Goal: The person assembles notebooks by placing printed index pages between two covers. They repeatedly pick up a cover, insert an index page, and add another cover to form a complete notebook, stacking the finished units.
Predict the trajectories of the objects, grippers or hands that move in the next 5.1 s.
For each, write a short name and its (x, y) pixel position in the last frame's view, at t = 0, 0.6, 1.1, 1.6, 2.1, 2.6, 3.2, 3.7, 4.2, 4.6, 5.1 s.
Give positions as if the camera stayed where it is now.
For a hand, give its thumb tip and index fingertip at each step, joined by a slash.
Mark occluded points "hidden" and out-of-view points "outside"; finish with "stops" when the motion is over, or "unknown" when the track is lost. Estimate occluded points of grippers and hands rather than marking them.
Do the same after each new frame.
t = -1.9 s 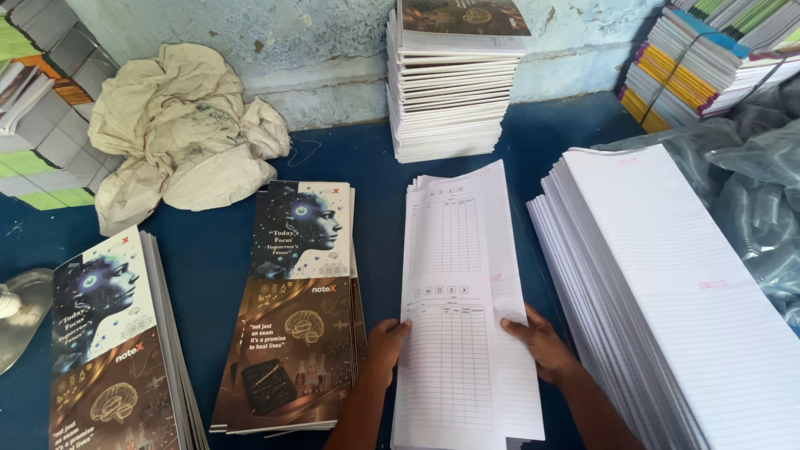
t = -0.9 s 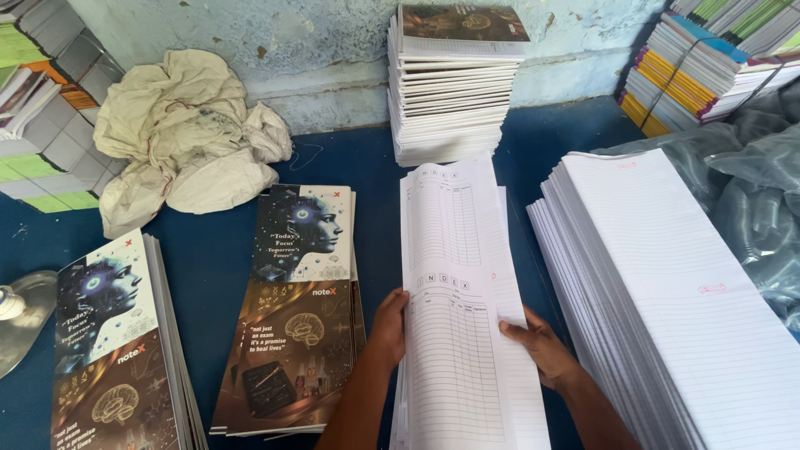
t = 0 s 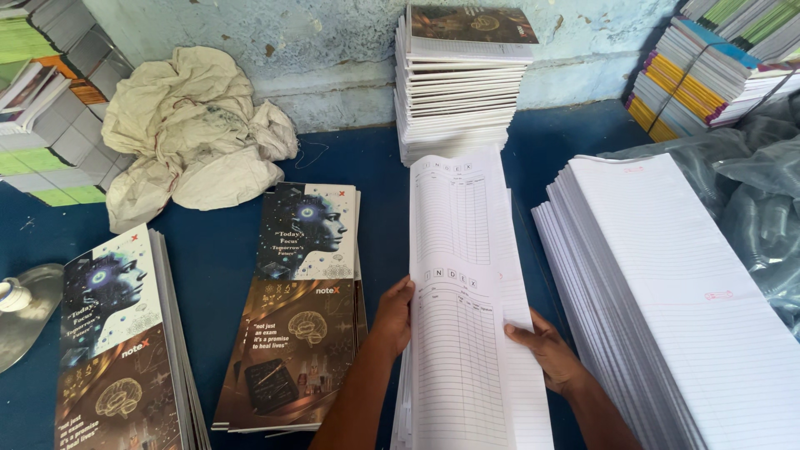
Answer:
folded printed index sheet: (458, 294) (458, 293) (454, 297) (456, 299) (478, 296) (471, 305) (461, 331) (458, 333) (459, 335) (465, 319) (471, 325)
left hand: (411, 282)/(419, 277) (413, 280)/(421, 280) (428, 285)/(430, 289) (429, 290)/(430, 288) (450, 277)/(453, 270) (449, 291)/(451, 284) (434, 319)/(434, 321) (426, 363)/(427, 357) (426, 363)/(426, 356) (386, 349)/(372, 341) (363, 421)/(333, 363)
right hand: (504, 327)/(505, 309) (505, 327)/(506, 312) (502, 330)/(503, 316) (501, 323)/(500, 322) (539, 305)/(502, 312) (506, 319)/(501, 314) (490, 334)/(494, 332) (492, 337)/(494, 331) (485, 346)/(489, 331) (494, 337)/(498, 317) (501, 343)/(504, 321)

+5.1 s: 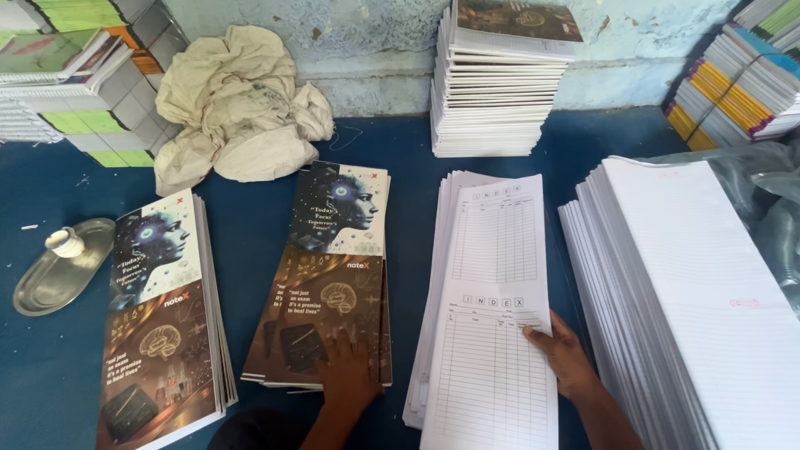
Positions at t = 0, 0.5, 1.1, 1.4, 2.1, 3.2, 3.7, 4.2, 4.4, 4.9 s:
folded printed index sheet: (495, 310) (500, 311) (501, 312) (500, 313) (505, 311) (539, 301) (530, 305) (531, 302) (528, 303) (526, 306)
printed noteX notebook cover: (331, 265) (334, 263) (344, 262) (345, 262) (358, 241) (432, 272) (434, 269) (438, 269) (443, 272) (453, 294)
left hand: (383, 390)/(359, 333) (386, 364)/(370, 350) (371, 348)/(386, 332) (382, 374)/(382, 336) (381, 320)/(376, 315) (468, 389)/(448, 360) (445, 377)/(461, 346) (444, 379)/(457, 341) (455, 384)/(466, 353) (478, 385)/(472, 367)
right hand: (524, 330)/(528, 310) (528, 331)/(527, 317) (528, 331)/(531, 317) (528, 331)/(529, 316) (536, 330)/(535, 315) (573, 325)/(577, 299) (563, 322)/(566, 303) (563, 319)/(567, 300) (554, 316)/(556, 296) (530, 321)/(533, 303)

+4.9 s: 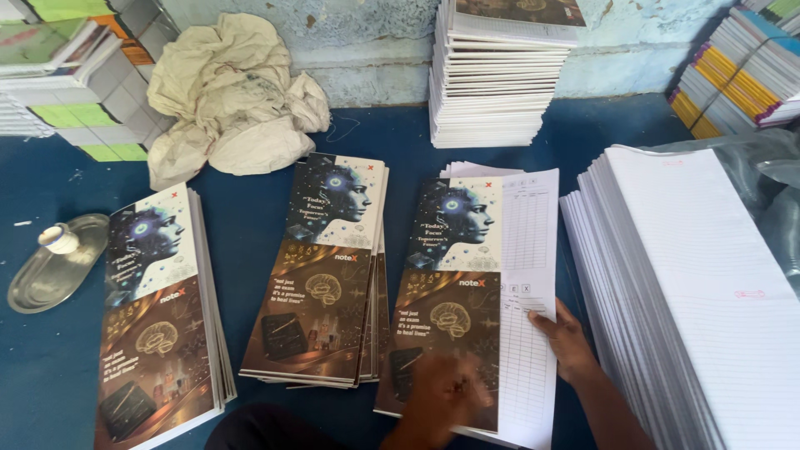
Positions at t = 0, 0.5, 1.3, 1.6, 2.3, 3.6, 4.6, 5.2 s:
folded printed index sheet: (525, 297) (518, 294) (541, 284) (545, 283) hidden hidden hidden hidden
printed noteX notebook cover: (450, 286) (443, 277) (474, 285) (483, 283) (490, 282) (495, 283) (484, 292) (476, 302)
left hand: (475, 378)/(469, 360) (406, 287)/(394, 286) (417, 280)/(426, 275) (424, 278)/(433, 273) (432, 276)/(442, 270) (445, 282)/(450, 279) (443, 288)/(446, 283) (437, 300)/(439, 301)
right hand: (529, 313)/(532, 295) (526, 313)/(531, 296) (530, 318)/(534, 290) (530, 321)/(531, 293) (537, 312)/(539, 289) (562, 321)/(541, 307) (525, 313)/(539, 301) (513, 322)/(519, 307)

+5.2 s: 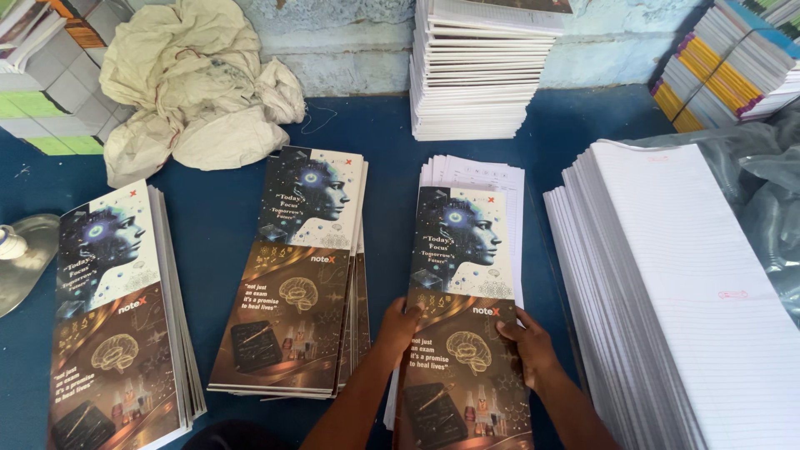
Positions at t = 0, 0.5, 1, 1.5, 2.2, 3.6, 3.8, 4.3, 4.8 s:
printed noteX notebook cover: (462, 306) (471, 301) (466, 298) (459, 290) (457, 285) (162, 222) (131, 239) (90, 286) (118, 304)
left hand: (422, 305)/(423, 306) (417, 422)/(412, 382) (432, 419)/(428, 388) (418, 404)/(402, 381) (412, 399)/(395, 372) (134, 367)/(122, 361) (97, 389)/(83, 379) (55, 429)/(49, 421) (86, 427)/(85, 421)
right hand: (500, 327)/(506, 310) (508, 321)/(511, 308) (502, 321)/(507, 309) (498, 312)/(499, 305) (494, 284)/(494, 269) (194, 275)/(217, 231) (161, 293)/(177, 248) (121, 337)/(144, 283) (144, 347)/(164, 301)

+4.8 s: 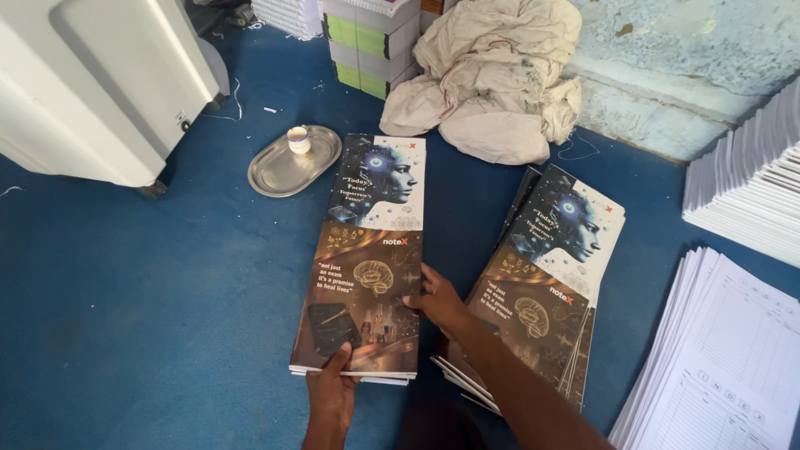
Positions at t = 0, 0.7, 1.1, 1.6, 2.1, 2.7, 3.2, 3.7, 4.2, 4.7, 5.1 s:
folded printed index sheet: (729, 385) (729, 385) (729, 385) (729, 385) (729, 385) (729, 385) (729, 385) (729, 385) (727, 398) (732, 401) (743, 404)
left hand: (348, 342)/(342, 335) (344, 345)/(348, 365) (346, 349)/(340, 384) (348, 351)/(339, 388) (347, 347)/(341, 406) (467, 312)/(467, 311) (616, 389)/(618, 371) outside outside outside outside
right hand: (406, 299)/(420, 264) (403, 302)/(416, 269) (401, 302)/(421, 269) (402, 303)/(422, 279) (469, 277)/(487, 250) (564, 316)/(581, 288) (653, 386)/(678, 361) outside outside outside outside

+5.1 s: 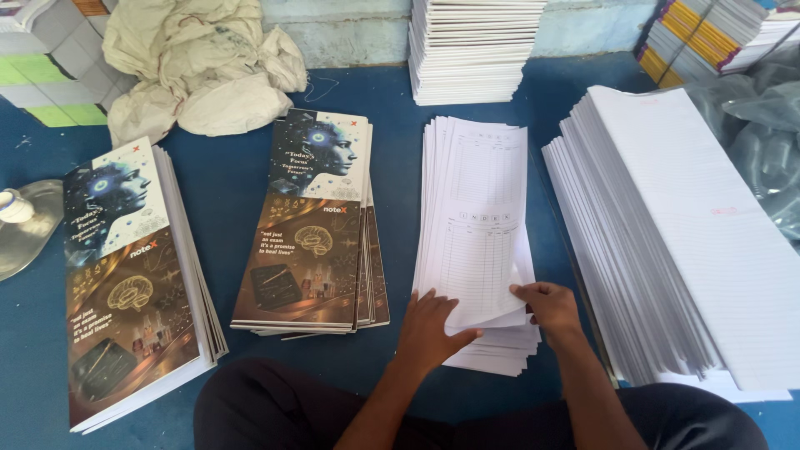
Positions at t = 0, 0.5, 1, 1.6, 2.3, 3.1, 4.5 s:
folded printed index sheet: (482, 222) (492, 226) (492, 223) (474, 228) (450, 234) (453, 236) (465, 241)
left hand: (481, 335)/(454, 303) (505, 269)/(479, 271) (495, 264)/(493, 268) (413, 239)/(410, 243) (360, 265)/(356, 268) (367, 272)/(363, 265) (506, 278)/(505, 269)
right hand: (513, 290)/(520, 298) (501, 291)/(518, 304) (505, 284)/(521, 308) (535, 287)/(540, 296) (535, 304)/(541, 313) (538, 318)/(550, 309) (664, 248)/(678, 224)

